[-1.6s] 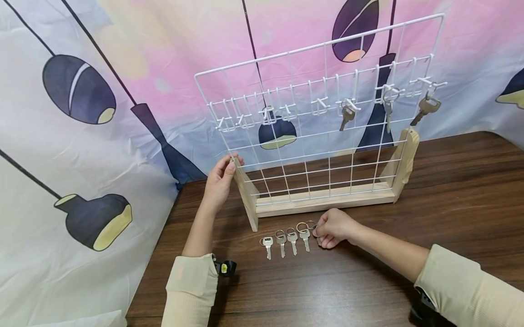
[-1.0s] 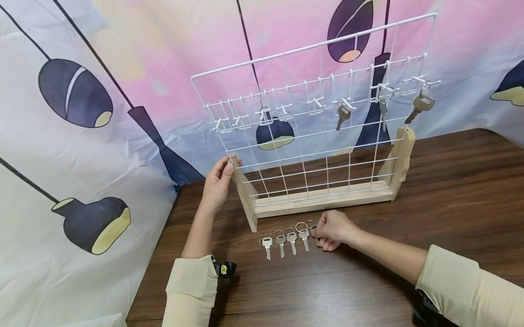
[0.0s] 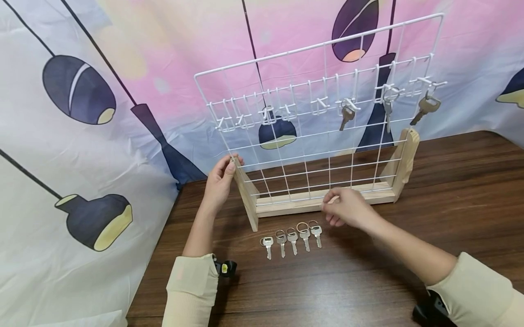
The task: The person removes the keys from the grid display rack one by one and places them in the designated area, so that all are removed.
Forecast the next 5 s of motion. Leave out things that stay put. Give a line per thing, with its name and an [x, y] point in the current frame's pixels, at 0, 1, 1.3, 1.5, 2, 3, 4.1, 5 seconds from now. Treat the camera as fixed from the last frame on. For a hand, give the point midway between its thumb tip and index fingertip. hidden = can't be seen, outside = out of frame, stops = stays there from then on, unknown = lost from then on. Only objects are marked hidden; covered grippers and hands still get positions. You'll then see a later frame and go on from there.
silver key with ring: [346, 115] [346, 113] [347, 115] [350, 116] [354, 116] [358, 142] [334, 195] [329, 226]
right hand: [316, 206] [341, 116] [340, 117] [342, 117] [347, 116] [350, 143] [325, 196] [322, 228]

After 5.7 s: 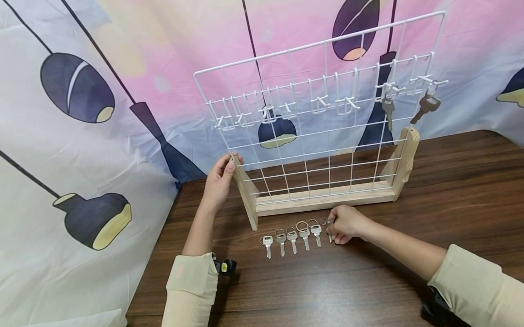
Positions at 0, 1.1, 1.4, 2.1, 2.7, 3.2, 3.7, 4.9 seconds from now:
silver key with ring: [389, 108] [389, 108] [389, 108] [388, 107] [394, 110] [404, 105] [397, 126] [354, 198]
right hand: [323, 231] [332, 205] [374, 148] [382, 107] [390, 110] [400, 105] [394, 125] [345, 195]

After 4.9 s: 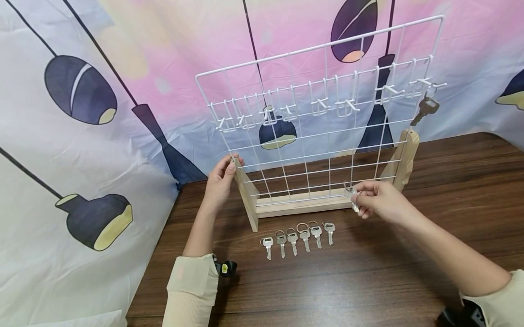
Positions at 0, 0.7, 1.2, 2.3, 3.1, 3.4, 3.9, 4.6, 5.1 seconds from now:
silver key with ring: [355, 199] [345, 217] [344, 226] stops
large silver key with ring: [426, 109] [426, 109] [426, 109] [426, 109] [426, 109] [427, 108] [434, 107] [452, 100] [431, 126]
right hand: [346, 197] [338, 220] [338, 230] [338, 229] [409, 135] [424, 109] [425, 105] [443, 100] [421, 124]

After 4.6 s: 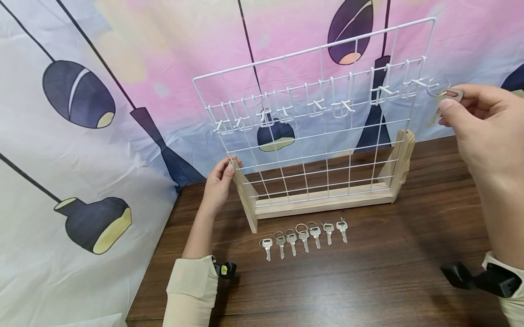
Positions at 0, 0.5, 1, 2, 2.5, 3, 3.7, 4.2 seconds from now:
large silver key with ring: [445, 100] [426, 126] [386, 162] [359, 205] [358, 220] [357, 226] stops
right hand: [437, 100] [415, 124] [380, 162] [352, 204] [350, 221] [350, 227] [351, 228] [348, 214]

